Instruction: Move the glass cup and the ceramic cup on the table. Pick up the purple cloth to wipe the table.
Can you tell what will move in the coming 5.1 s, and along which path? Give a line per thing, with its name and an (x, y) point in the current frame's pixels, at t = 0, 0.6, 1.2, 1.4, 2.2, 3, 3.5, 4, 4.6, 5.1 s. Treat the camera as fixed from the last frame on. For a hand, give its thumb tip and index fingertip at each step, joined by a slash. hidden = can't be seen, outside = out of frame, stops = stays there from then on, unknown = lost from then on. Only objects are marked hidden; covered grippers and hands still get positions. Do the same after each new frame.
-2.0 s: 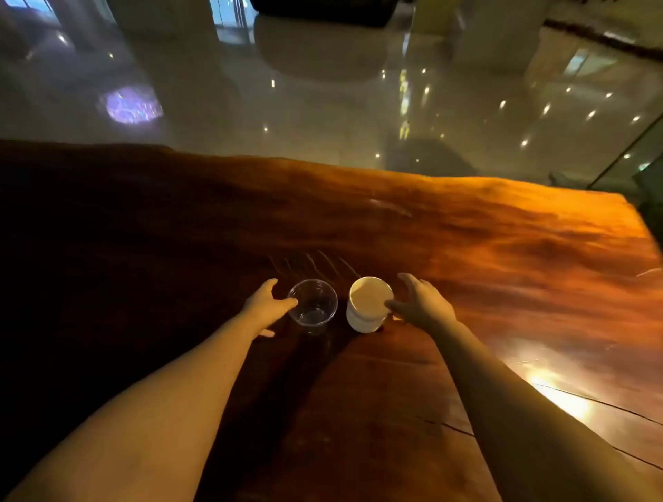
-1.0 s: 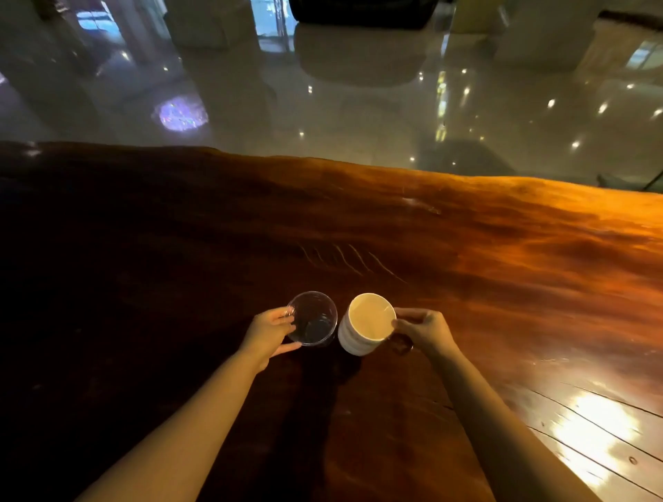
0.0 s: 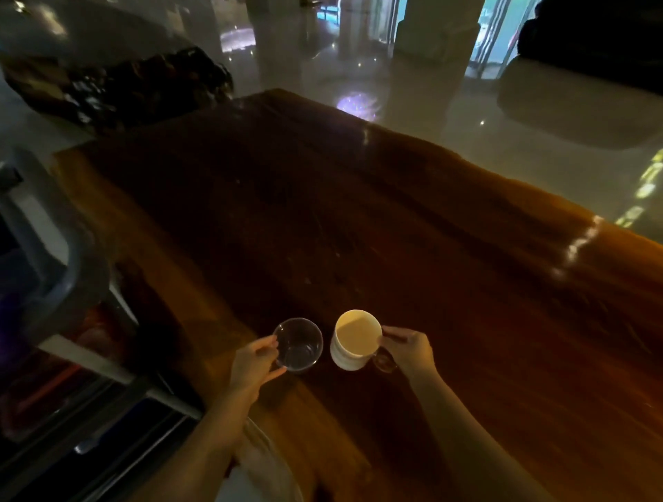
clear glass cup: (297, 345) (287, 328) (287, 320) stops
white ceramic mug: (355, 340) (337, 326) stops
purple cloth: (8, 326) (8, 326) (8, 326) (8, 326) (26, 334) (362, 282) (617, 428) (604, 427) (597, 449) (611, 440)
left hand: (276, 352)/(275, 335) (265, 333)/(263, 321) (150, 337)/(150, 318) outside outside (342, 294)/(360, 258) (652, 454)/outside (603, 450)/(624, 439) (562, 348)/(559, 320) (555, 342)/(554, 311)
right hand: (380, 338)/(383, 327) (356, 326)/(359, 319) (260, 303)/(266, 285) (105, 316)/(110, 287) outside (373, 301)/(368, 276) outside (648, 475)/(648, 456) (602, 456)/(607, 414) (590, 417)/(617, 395)

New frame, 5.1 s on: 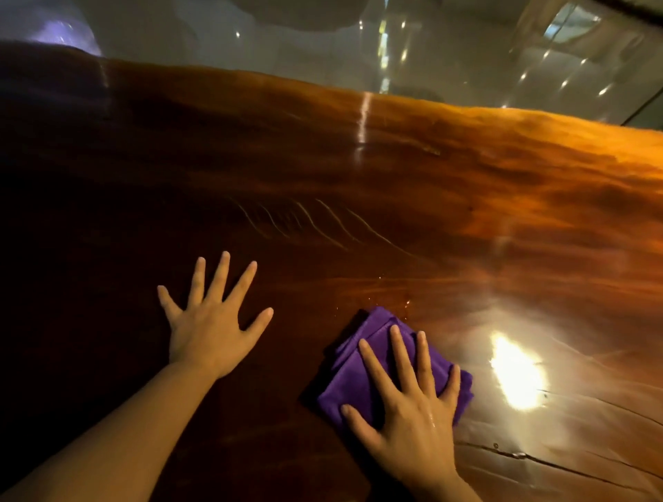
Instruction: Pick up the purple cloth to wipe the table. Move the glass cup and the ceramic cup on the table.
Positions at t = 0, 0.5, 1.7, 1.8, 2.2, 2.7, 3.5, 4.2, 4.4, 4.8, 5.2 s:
purple cloth: (392, 377) (401, 224) (345, 432) (338, 430) (353, 424) outside hidden hidden hidden hidden hidden
left hand: (271, 307)/(251, 259) (272, 309)/(253, 265) (286, 335)/(268, 274) (332, 420)/(335, 339) (337, 453)/(356, 400) outside unknown
right hand: (340, 408)/(362, 341) (361, 226)/(387, 194) (331, 459)/(333, 387) (366, 456)/(364, 389) (362, 479)/(366, 423) outside unknown

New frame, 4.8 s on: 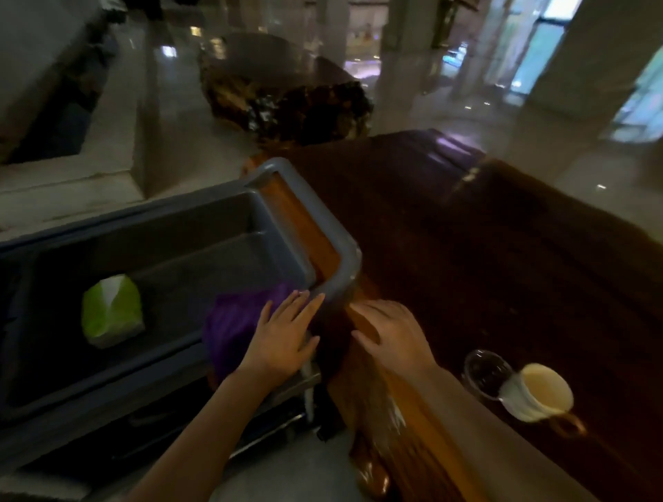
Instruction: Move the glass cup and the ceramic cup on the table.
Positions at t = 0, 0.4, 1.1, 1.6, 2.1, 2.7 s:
clear glass cup: (487, 376) (487, 376) (469, 366) (522, 375) outside outside
white ceramic mug: (537, 393) (537, 393) (519, 378) (577, 407) outside outside
left hand: (316, 334)/(316, 289) (455, 364)/(448, 319) (468, 394)/(455, 351) (520, 409)/(509, 359) outside outside
right hand: (351, 328)/(348, 300) (542, 397)/(555, 383) (544, 411)/(543, 405) (620, 442)/(615, 434) outside outside

